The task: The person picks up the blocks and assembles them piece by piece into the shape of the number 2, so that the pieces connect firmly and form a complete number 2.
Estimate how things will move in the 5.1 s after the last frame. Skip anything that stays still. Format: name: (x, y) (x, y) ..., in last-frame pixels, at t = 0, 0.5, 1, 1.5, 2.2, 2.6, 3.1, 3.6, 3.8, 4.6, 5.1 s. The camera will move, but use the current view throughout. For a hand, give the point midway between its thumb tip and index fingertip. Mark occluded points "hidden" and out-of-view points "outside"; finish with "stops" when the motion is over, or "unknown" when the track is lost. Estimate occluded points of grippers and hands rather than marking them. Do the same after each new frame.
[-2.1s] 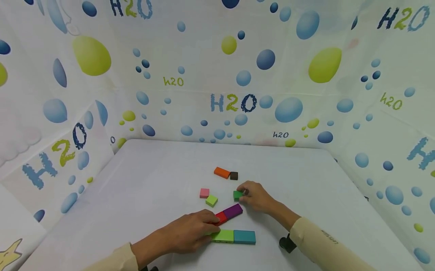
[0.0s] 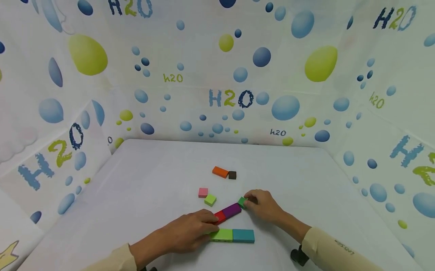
small lime green block: (210, 199) (210, 199) (210, 199) (210, 199) (210, 199) (210, 199) (218, 193) (228, 189) (231, 188) (240, 188) (245, 191)
right hand: (238, 200) (237, 198) (225, 195) (211, 198) (206, 200) (207, 201) (213, 193) (223, 188) (226, 188) (236, 188) (242, 191)

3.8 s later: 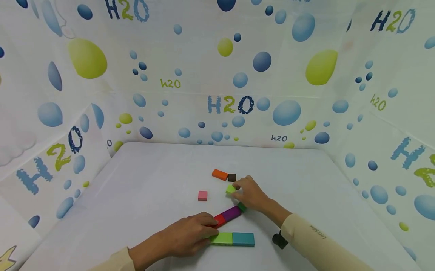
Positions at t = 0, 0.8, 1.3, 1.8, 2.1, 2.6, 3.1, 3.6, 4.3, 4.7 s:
small lime green block: (231, 191) (241, 191) (246, 194) stops
right hand: (227, 190) (237, 191) (243, 194) (243, 196) (242, 197) (242, 196) (242, 188) (236, 178) (228, 176) (228, 178)

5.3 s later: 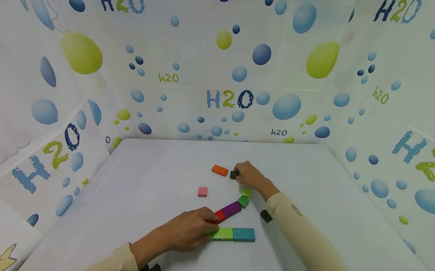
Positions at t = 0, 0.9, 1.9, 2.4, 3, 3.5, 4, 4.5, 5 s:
small dark brown block: (234, 175) (242, 180) (244, 184) stops
right hand: (231, 174) (239, 180) (242, 184) (243, 184) (240, 179) (233, 175) (222, 172) (219, 171) (220, 177)

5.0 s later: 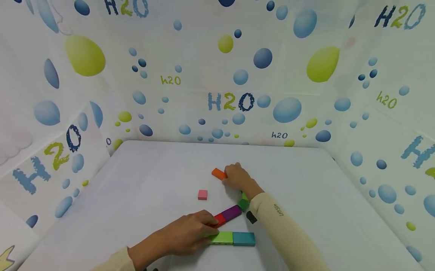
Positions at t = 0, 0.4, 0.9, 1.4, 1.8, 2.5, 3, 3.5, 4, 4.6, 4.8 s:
orange rectangular block: (220, 174) (222, 177) (227, 180) (231, 181) stops
left hand: (210, 238) (210, 238) (211, 237) (211, 237) (211, 237) (211, 237) (213, 234) (208, 210) (197, 196) (200, 198) (201, 197)
right hand: (220, 179) (223, 179) (228, 182) (231, 183) (232, 184) (232, 184) (234, 176) (239, 174) (238, 191) (232, 221) (233, 224)

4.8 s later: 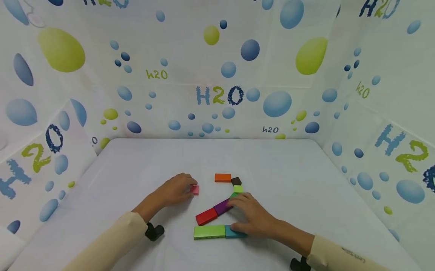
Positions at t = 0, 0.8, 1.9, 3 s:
small pink block: (194, 190) (206, 181) (210, 179) hidden
left hand: (191, 191) (201, 183) (205, 181) unknown

